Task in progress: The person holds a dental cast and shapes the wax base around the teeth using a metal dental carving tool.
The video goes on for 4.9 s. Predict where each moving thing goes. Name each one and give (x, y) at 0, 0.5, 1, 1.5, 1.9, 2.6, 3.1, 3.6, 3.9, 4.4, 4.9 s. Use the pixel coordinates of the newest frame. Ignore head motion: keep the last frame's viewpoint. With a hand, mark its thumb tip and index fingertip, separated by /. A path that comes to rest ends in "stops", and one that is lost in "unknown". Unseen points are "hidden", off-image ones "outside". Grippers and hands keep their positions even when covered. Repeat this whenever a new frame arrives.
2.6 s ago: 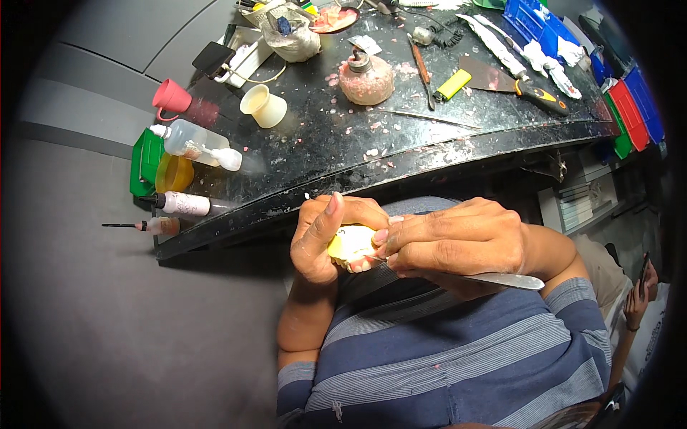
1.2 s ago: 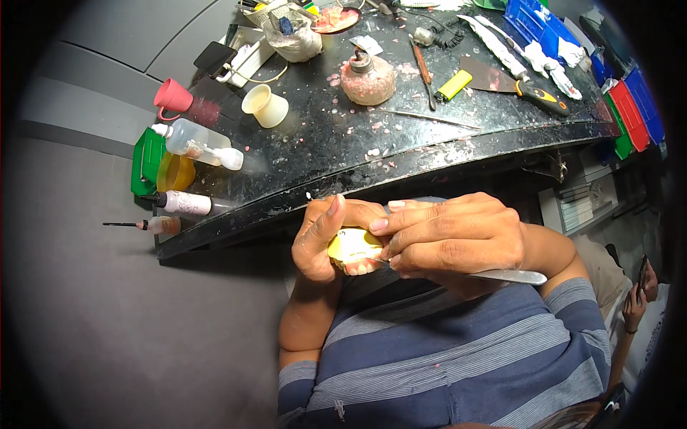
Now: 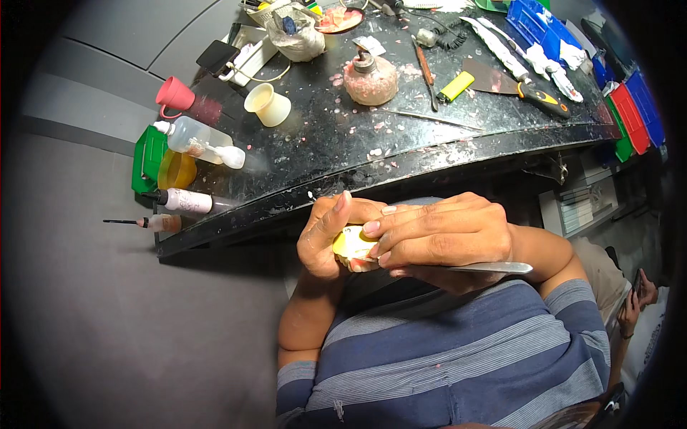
yellow dental cast with pink wax and teeth: (355, 247) (357, 244) (350, 218) (348, 212) (345, 200) (351, 204) (351, 203) (349, 206) (345, 205) (364, 267) (357, 245)
metal dental carving tool: (456, 267) (473, 264) (467, 227) (459, 237) (506, 177) (459, 209) (447, 203) (447, 192) (471, 165) (501, 241) (475, 246)
left hand: (329, 188)/(379, 226) (319, 183)/(383, 215) (322, 221)/(353, 180) (324, 215)/(343, 173) (366, 234)/(308, 164) (376, 242)/(315, 166) (377, 240)/(318, 165) (388, 239)/(319, 174) (386, 235)/(315, 174) (416, 325)/(330, 244) (416, 301)/(331, 210)
right hand: (397, 265)/(389, 257) (405, 248)/(401, 236) (408, 222)/(402, 210) (404, 232)/(398, 224) (450, 196)/(442, 184) (409, 212)/(400, 196) (408, 205)/(397, 196) (406, 205)/(395, 197) (451, 188)/(430, 185) (468, 267)/(459, 242) (427, 262)/(418, 248)

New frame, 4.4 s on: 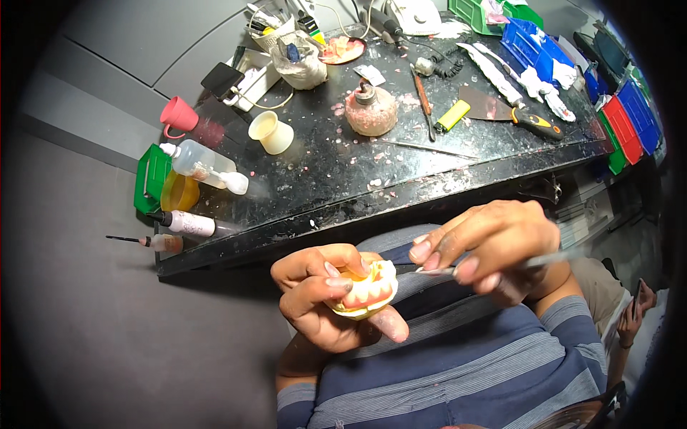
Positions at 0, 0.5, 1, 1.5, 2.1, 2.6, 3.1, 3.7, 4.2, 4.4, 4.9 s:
yellow dental cast with pink wax and teeth: (366, 292) (360, 271) (363, 258) (361, 267) (363, 263) (366, 269) (368, 268) (369, 271) (368, 269) (366, 267) (366, 263)
metal dental carving tool: (494, 266) (470, 271) (492, 245) (468, 292) (466, 288) (468, 299) (467, 299) (467, 299) (465, 291) (465, 291) (464, 286)
left hand: (416, 345)/(335, 271) (415, 323)/(336, 239) (337, 255)/(366, 223) (322, 246)/(370, 238) (323, 239)/(370, 238) (329, 231)/(377, 244) (334, 224)/(381, 245) (341, 220)/(384, 250) (341, 222)/(385, 250) (334, 227)/(375, 244) (333, 230)/(371, 240)
right hand: (463, 291)/(455, 269) (425, 287)/(418, 274) (442, 262)/(439, 234) (406, 285)/(403, 276) (404, 279)/(401, 269) (412, 284)/(406, 271) (415, 288)/(405, 269) (420, 289)/(408, 271) (411, 287)/(405, 268) (403, 283)/(401, 265) (402, 277)/(401, 262)

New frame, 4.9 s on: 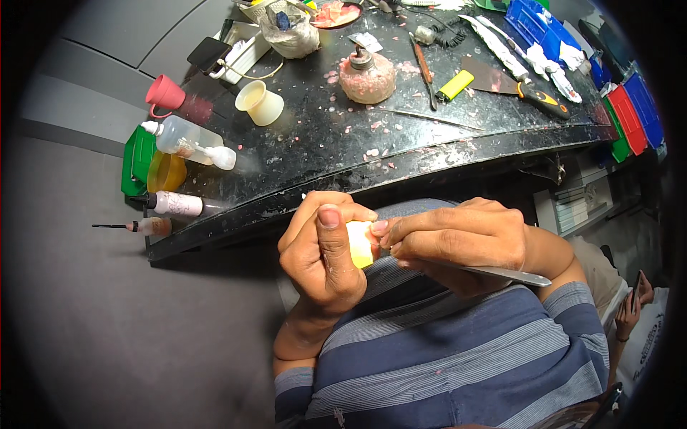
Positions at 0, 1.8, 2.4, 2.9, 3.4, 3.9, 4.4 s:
yellow dental cast with pink wax and teeth: (362, 242) (359, 262) (352, 248) (353, 250) (356, 249) (337, 229) (345, 205)
metal dental carving tool: (470, 268) (494, 244) (454, 286) (452, 292) (454, 291) (504, 204) (505, 184)
left hand: (324, 206)/(367, 216) (341, 190)/(384, 246) (346, 179)/(376, 239) (346, 178)/(376, 238) (349, 178)/(377, 240) (310, 174)/(351, 204) (382, 222)/(330, 171)
right hand: (402, 258)/(401, 242) (431, 260)/(435, 231) (402, 272)/(391, 260) (403, 273)/(392, 257) (406, 273)/(395, 255) (446, 212)/(444, 192) (441, 180)/(434, 167)

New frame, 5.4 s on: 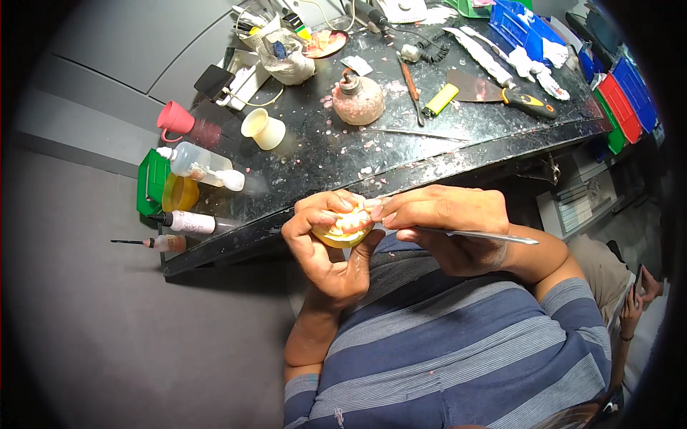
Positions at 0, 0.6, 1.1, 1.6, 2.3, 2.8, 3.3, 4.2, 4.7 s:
yellow dental cast with pink wax and teeth: (345, 224) (347, 225) (350, 225) (349, 223) (350, 256) (349, 258) (349, 256) (356, 230) (354, 238)
metal dental carving tool: (453, 233) (456, 228) (459, 223) (478, 191) (463, 258) (460, 256) (462, 254) (508, 180) (448, 291)
left hand: (385, 228)/(329, 213) (383, 228)/(330, 214) (385, 231)/(331, 212) (373, 245)/(327, 196) (328, 232)/(362, 224) (332, 230)/(363, 227) (327, 229)/(357, 223) (386, 248)/(346, 197) (394, 246)/(336, 220)

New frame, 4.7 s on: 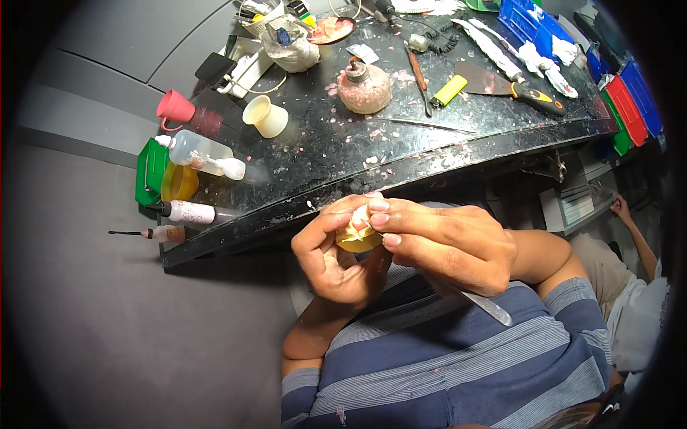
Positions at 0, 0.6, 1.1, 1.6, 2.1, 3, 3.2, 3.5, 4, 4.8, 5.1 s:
metal dental carving tool: (456, 289) (455, 295) (463, 289) (472, 276) (477, 267) (461, 286) (461, 285) (462, 285) (453, 287) (492, 237) (456, 294)
left hand: (399, 240)/(341, 212) (399, 238)/(340, 218) (398, 238)/(343, 217) (406, 252)/(348, 218) (407, 252)/(352, 215) (403, 248)/(331, 215) (404, 249)/(335, 216) (404, 248)/(337, 216) (399, 243)/(339, 215) (401, 235)/(345, 204) (406, 250)/(338, 216)
right hand: (401, 244)/(396, 228) (409, 256)/(401, 231) (414, 253)/(404, 231) (416, 246)/(408, 232) (422, 238)/(416, 215) (414, 258)/(400, 237) (415, 255)/(401, 234) (416, 254)/(401, 235) (410, 247)/(401, 228) (430, 216)/(424, 197) (404, 252)/(402, 237)

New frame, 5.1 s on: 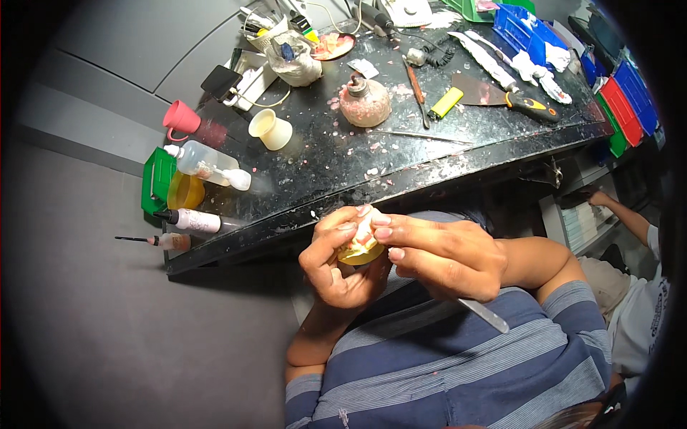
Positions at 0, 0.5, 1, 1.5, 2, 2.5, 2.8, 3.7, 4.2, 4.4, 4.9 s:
yellow dental cast with pink wax and teeth: (361, 239) (360, 241) (361, 240) (360, 231) (366, 232) (367, 233) (358, 232) (364, 254) (361, 262) (362, 261) (370, 240)
metal dental carving tool: (453, 295) (442, 305) (445, 303) (472, 237) (469, 230) (473, 221) (503, 163) (481, 221) (472, 267) (472, 264) (472, 255)
left hand: (406, 255)/(341, 223) (404, 252)/(344, 229) (406, 253)/(341, 227) (393, 237)/(361, 210) (391, 234)/(362, 208) (393, 238)/(360, 208) (376, 247)/(345, 196) (395, 235)/(323, 173) (389, 251)/(316, 174) (381, 255)/(318, 176) (415, 244)/(356, 193)
right hand: (403, 257)/(401, 241) (396, 265)/(395, 246) (400, 261)/(399, 243) (411, 234)/(405, 217) (413, 228)/(406, 214) (416, 226)/(409, 213) (462, 181)/(455, 170) (437, 227)/(426, 213) (418, 270)/(407, 258) (417, 267)/(406, 255) (429, 251)/(419, 232)

